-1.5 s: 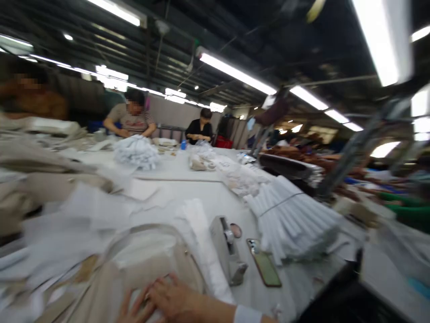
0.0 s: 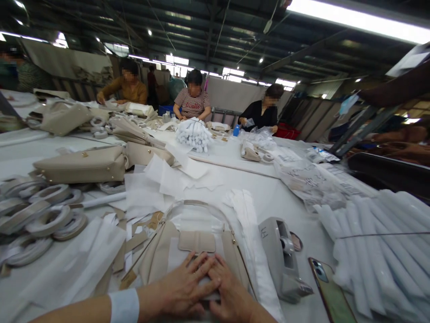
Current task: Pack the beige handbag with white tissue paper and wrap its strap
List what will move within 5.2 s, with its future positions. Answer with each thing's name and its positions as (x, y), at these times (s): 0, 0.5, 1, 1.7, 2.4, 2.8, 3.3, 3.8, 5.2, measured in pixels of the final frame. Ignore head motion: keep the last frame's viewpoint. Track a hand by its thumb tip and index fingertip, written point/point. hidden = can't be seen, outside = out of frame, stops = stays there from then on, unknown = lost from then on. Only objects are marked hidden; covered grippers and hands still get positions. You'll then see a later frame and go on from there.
white tissue sheet: (179, 260) (210, 268) (208, 271) (193, 271) (182, 265) (181, 266) (181, 268) (179, 266) (180, 269)
white wrapping strip: hidden hidden (222, 218) (219, 262) (221, 265) (221, 266) (221, 269) (219, 270) outside
left hand: (200, 313)/(219, 279) (202, 314)/(219, 277) (204, 314)/(219, 277) (205, 319)/(218, 279) (204, 304)/(228, 279) (212, 305)/(229, 278) (214, 304)/(229, 287) (214, 302)/(223, 286) (216, 303)/(225, 289)
right hand: (214, 304)/(197, 265) (218, 205)/(222, 194) (222, 215)/(220, 216) (234, 283)/(220, 279) (231, 298)/(220, 288) (233, 299)/(222, 289) (234, 300)/(224, 293) (225, 268)/(218, 249) outside

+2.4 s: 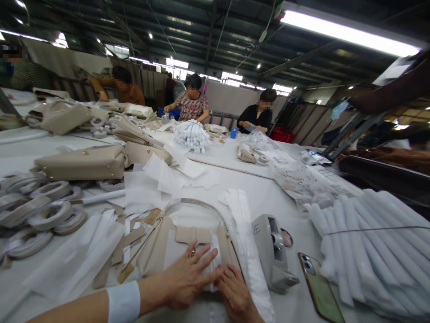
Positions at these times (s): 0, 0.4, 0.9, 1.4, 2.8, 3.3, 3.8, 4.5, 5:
beige handbag: (188, 253) (189, 255) (187, 257) (186, 253) (186, 255) (187, 255) (188, 266) (185, 262) (187, 261)
white tissue sheet: (178, 256) (177, 258) (177, 259) (176, 257) (177, 260) (177, 260) (177, 268) (176, 266) (176, 263)
white wrapping strip: (215, 256) (215, 257) (215, 260) (213, 261) (216, 317) outside outside (216, 277) (214, 272)
left hand: (199, 291)/(221, 267) (206, 293)/(222, 268) (208, 291)/(222, 276) (207, 290)/(217, 275) (210, 290)/(218, 278) (210, 290)/(217, 278) (203, 306)/(215, 297) (206, 281)/(212, 279) (205, 289)/(213, 286)
right hand: (224, 285)/(213, 277) (225, 287)/(215, 277) (225, 286)/(216, 280) (219, 259)/(212, 242) outside outside outside (217, 260)/(220, 261) (216, 272)/(215, 255)

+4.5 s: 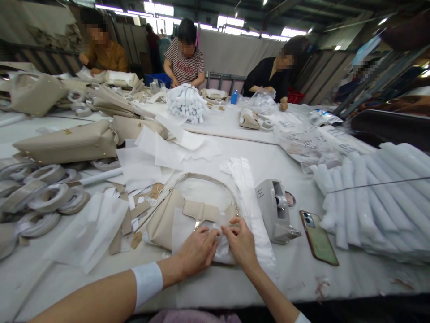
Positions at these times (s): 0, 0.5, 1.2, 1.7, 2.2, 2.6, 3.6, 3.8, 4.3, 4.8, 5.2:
white wrapping strip: (224, 239) (222, 235) (223, 241) (223, 239) (222, 228) (222, 238) (223, 241) (224, 241) (222, 241) (223, 237) (221, 242)
left hand: (215, 243)/(220, 241) (214, 249)/(221, 246) (220, 265)/(223, 249) (220, 263)/(223, 246) (221, 256)/(218, 245) (221, 264)/(222, 247) (221, 262)/(219, 249) (221, 263)/(217, 250) (219, 263)/(228, 241) (219, 261)/(222, 245) (216, 258)/(223, 246)
right hand: (224, 225)/(227, 225) (224, 234)/(222, 220) (227, 232)/(221, 233) (225, 235)/(221, 226) unknown

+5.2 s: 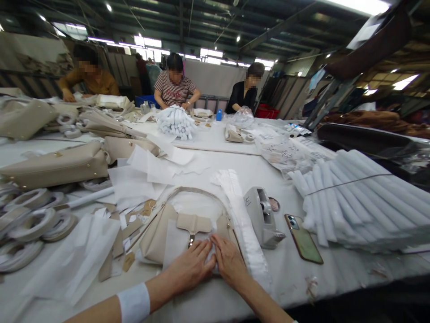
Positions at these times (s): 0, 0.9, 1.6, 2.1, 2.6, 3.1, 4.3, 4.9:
piece of clear tape: hidden hidden (272, 222) (289, 251) (280, 253) (229, 236) (211, 238) (212, 233)
left hand: (210, 268)/(215, 255) (212, 268)/(214, 255) (211, 269)/(216, 249) (211, 268)/(217, 250) (211, 269)/(217, 250) (216, 271)/(216, 247) (218, 268)/(214, 242) (219, 267)/(215, 245)
right hand: (218, 249)/(209, 237) (241, 241)/(238, 230) (277, 225)/(275, 232) (292, 249)/(288, 252) (283, 254)/(282, 264) (231, 239)/(233, 245) (211, 236)/(216, 236) (212, 231)/(216, 225)

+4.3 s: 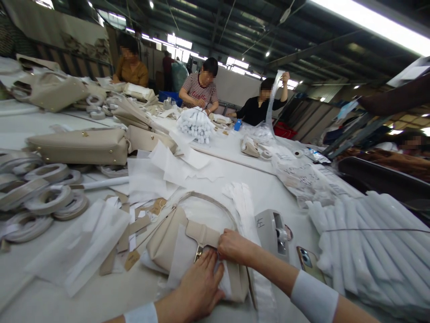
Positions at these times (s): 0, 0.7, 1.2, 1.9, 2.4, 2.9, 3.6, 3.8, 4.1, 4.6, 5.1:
beige handbag: (196, 255) (197, 254) (198, 252) (197, 251) (200, 253) (208, 267) (206, 267) stops
white tissue sheet: (185, 257) (186, 256) (186, 254) (186, 254) (194, 259) (207, 275) (206, 277) (205, 275) (200, 281) (192, 275) (200, 277)
left hand: (226, 294)/(224, 262) (227, 294)/(223, 265) (227, 295)/(224, 265) (228, 302)/(224, 263) (158, 226)/(159, 220) (166, 255)/(161, 239) (163, 258)/(160, 242) (163, 258)/(163, 244) (163, 258)/(164, 245) (163, 256)/(163, 244) (161, 256)/(160, 243)
right hand: (220, 253)/(225, 255) (221, 249)/(226, 243) (228, 246)/(222, 245) (222, 260)/(217, 246) (220, 253)/(221, 237) (195, 298)/(188, 271) (185, 282)/(184, 260) (181, 292)/(182, 264) (189, 244)/(183, 236) (182, 234)/(179, 237) (179, 302)/(184, 265)

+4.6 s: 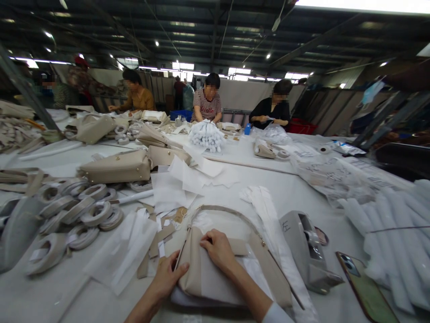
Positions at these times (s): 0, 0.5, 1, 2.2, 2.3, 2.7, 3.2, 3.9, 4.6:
beige handbag: (230, 269) (229, 271) (227, 273) (214, 295) (213, 295) (216, 288) (218, 285) (219, 291) (217, 289)
white tissue sheet: (218, 281) (226, 282) (228, 283) (212, 304) (211, 304) (212, 292) (215, 291) (217, 300) (209, 300)
white wrapping strip: outside outside outside outside (187, 309) (200, 227) (196, 208) (189, 284) (187, 286)
left hand: (189, 261)/(187, 251) (187, 261)/(185, 250) (168, 322)/(175, 319) outside unknown
right hand: (204, 240)/(202, 243) (209, 308)/(209, 269) (218, 295)/(205, 272) (197, 317)/(182, 296) (197, 319)/(182, 297) (198, 309)/(185, 294) (200, 308)/(186, 292) (194, 314)/(185, 298) (206, 297)/(197, 278)

